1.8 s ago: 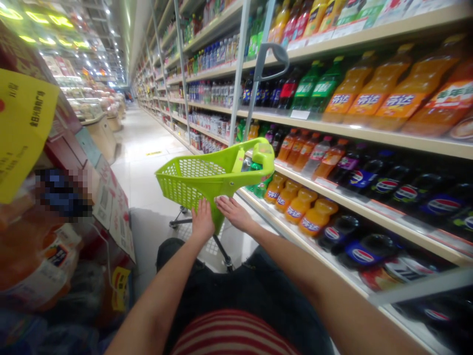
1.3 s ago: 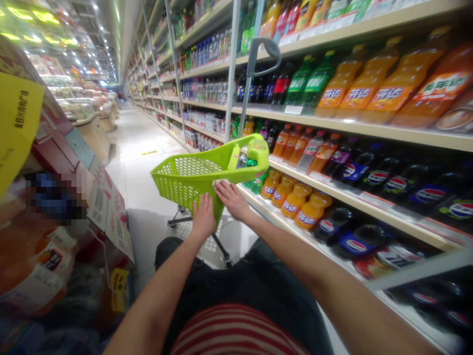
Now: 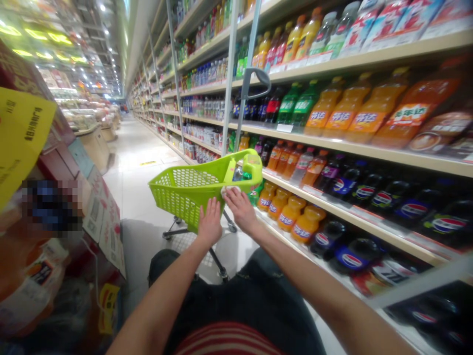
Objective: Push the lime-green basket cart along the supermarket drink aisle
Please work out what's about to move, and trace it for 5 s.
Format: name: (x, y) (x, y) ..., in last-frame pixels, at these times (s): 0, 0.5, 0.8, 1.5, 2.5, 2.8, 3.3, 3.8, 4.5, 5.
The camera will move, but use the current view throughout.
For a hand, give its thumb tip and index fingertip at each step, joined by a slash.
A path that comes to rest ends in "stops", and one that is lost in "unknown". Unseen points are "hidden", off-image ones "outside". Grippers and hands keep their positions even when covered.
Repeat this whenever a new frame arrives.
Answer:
lime-green basket cart: (205, 193) (206, 193) (207, 191) (207, 192) (206, 192) (209, 189) (212, 194) (209, 199) (217, 196) (218, 199)
small white wiping cloth: (226, 192) (240, 182) (218, 199) (215, 201) (237, 177) (240, 176) (251, 177) (236, 182) (221, 192) (217, 193)
left hand: (216, 222)/(218, 202) (218, 215)/(219, 195) (209, 223)/(209, 205) (207, 220)/(209, 202) (217, 205)/(214, 182) (223, 207)/(219, 183) (214, 219)/(211, 193) (206, 216)/(202, 193) (211, 220)/(209, 199) (206, 220)/(202, 199)
right hand: (233, 206)/(223, 197) (245, 194)/(237, 183) (223, 212)/(213, 205) (219, 214)/(210, 207) (243, 185)/(234, 176) (246, 187)/(238, 177) (255, 185)/(249, 175) (241, 187)/(236, 179) (229, 197)/(221, 190) (224, 203)/(216, 191)

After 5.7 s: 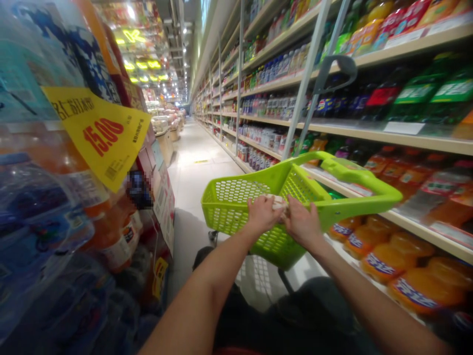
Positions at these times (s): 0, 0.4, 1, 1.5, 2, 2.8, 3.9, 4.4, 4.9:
lime-green basket cart: (275, 207) (278, 206) (274, 198) (273, 196) (272, 192) (271, 191) (269, 188) (270, 190) (266, 190)
small white wiping cloth: (279, 204) (275, 205) (230, 201) (222, 199) (241, 197) (243, 196) (304, 192) (319, 191) (284, 194)
left hand: (283, 208)/(275, 198) (269, 208)/(272, 197) (224, 205)/(227, 194) (217, 203)/(218, 192) (236, 201)/(239, 190) (238, 200)/(239, 189) (298, 199)/(303, 188) (313, 198)/(318, 186) (277, 197)/(282, 186)
right hand: (285, 213)/(285, 195) (287, 216)/(284, 198) (257, 213)/(252, 198) (259, 207)/(257, 194) (268, 204)/(267, 192) (272, 206)/(269, 192) (313, 203)/(311, 184) (326, 200)/(325, 183) (311, 201)/(310, 185)

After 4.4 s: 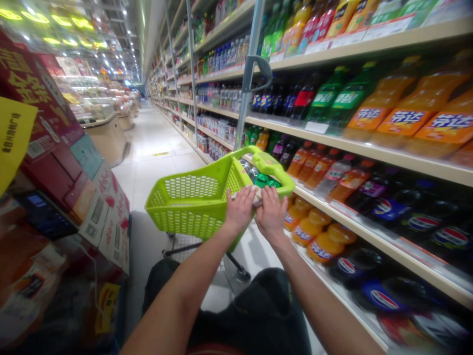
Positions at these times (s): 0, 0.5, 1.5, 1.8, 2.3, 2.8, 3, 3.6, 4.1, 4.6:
small white wiping cloth: (256, 195) (229, 198) (198, 204) (196, 204) (180, 199) (168, 200) (166, 198) (172, 201) (183, 202) (184, 202)
left hand: (252, 203)/(255, 190) (223, 202)/(227, 191) (191, 209)/(194, 197) (191, 209)/(194, 198) (176, 202)/(178, 192) (164, 203)/(164, 194) (161, 201)/(162, 193) (167, 207)/(167, 196) (177, 208)/(179, 196) (180, 207)/(180, 195)
right hand: (261, 205)/(260, 188) (251, 205)/(250, 189) (219, 210)/(218, 196) (213, 214)/(211, 200) (217, 208)/(213, 194) (218, 208)/(217, 192) (215, 206)/(214, 192) (214, 211)/(214, 195) stops

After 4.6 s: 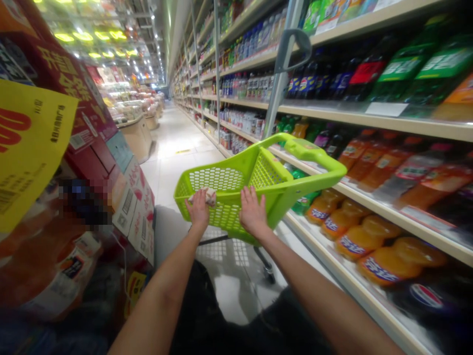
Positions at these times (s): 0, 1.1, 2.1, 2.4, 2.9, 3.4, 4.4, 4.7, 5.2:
small white wiping cloth: (210, 197) (232, 196) (308, 185) (284, 213) (291, 200) (293, 198) (274, 218) (272, 193) (258, 216)
left hand: (205, 202)/(206, 190) (233, 195)/(236, 193) (267, 228)/(267, 211) (270, 239)/(274, 221) (268, 239)/(273, 217) (269, 239)/(273, 216) (256, 238)/(257, 216) (248, 235)/(248, 212) (240, 236)/(240, 215)
right hand: (246, 209)/(242, 191) (237, 198)/(233, 190) (312, 200)/(302, 184) (291, 228)/(278, 214) (295, 217)/(284, 201) (297, 211)/(288, 195) (279, 232)/(268, 218) (275, 209)/(267, 193) (261, 229)/(251, 218)

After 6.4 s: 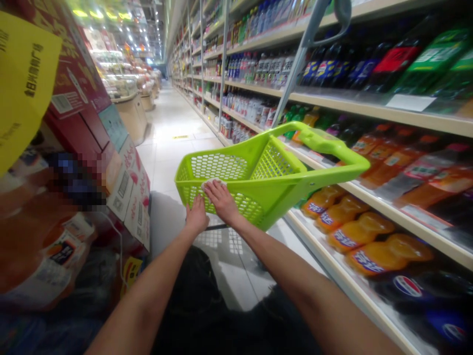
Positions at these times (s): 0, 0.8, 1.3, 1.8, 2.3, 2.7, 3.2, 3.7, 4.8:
small white wiping cloth: (209, 186) (192, 202) (184, 193) (190, 196) (194, 197) (200, 184) (207, 195) (217, 204) (245, 203)
left hand: (204, 215)/(203, 197) (179, 224)/(176, 205) (189, 200)/(188, 193) (189, 209)/(189, 204) (187, 220)/(187, 206) (190, 222)/(190, 205) (195, 226)/(196, 207) (203, 226)/(206, 206) (233, 225)/(235, 203)
right hand: (214, 198)/(204, 189) (191, 211)/(184, 206) (190, 202)/(182, 188) (196, 210)/(186, 201) (197, 210)/(189, 204) (204, 201)/(194, 193) (212, 209)/(201, 201) (220, 218)/(211, 209) (247, 218)/(237, 207)

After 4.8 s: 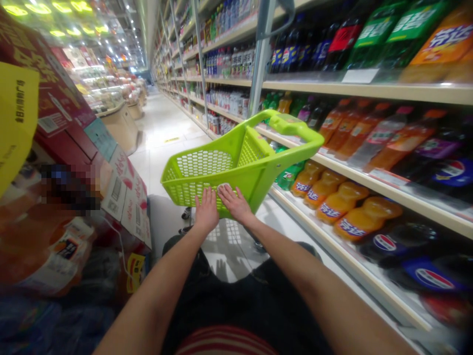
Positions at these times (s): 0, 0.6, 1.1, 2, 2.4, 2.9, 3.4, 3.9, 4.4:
small white wiping cloth: (224, 189) (235, 182) (246, 169) (262, 187) (287, 155) (269, 166) (249, 186) (236, 181) (223, 176)
left hand: (214, 210)/(214, 191) (223, 208)/(224, 189) (234, 203)/(235, 183) (256, 201)/(258, 180) unknown
right hand: (227, 202)/(217, 195) (239, 196)/(229, 188) (247, 185)/(239, 174) (264, 200)/(252, 192) (285, 173)/(278, 159) (272, 183)/(262, 170) (252, 197)/(242, 189) (239, 196)/(230, 187) (225, 189)/(216, 181)

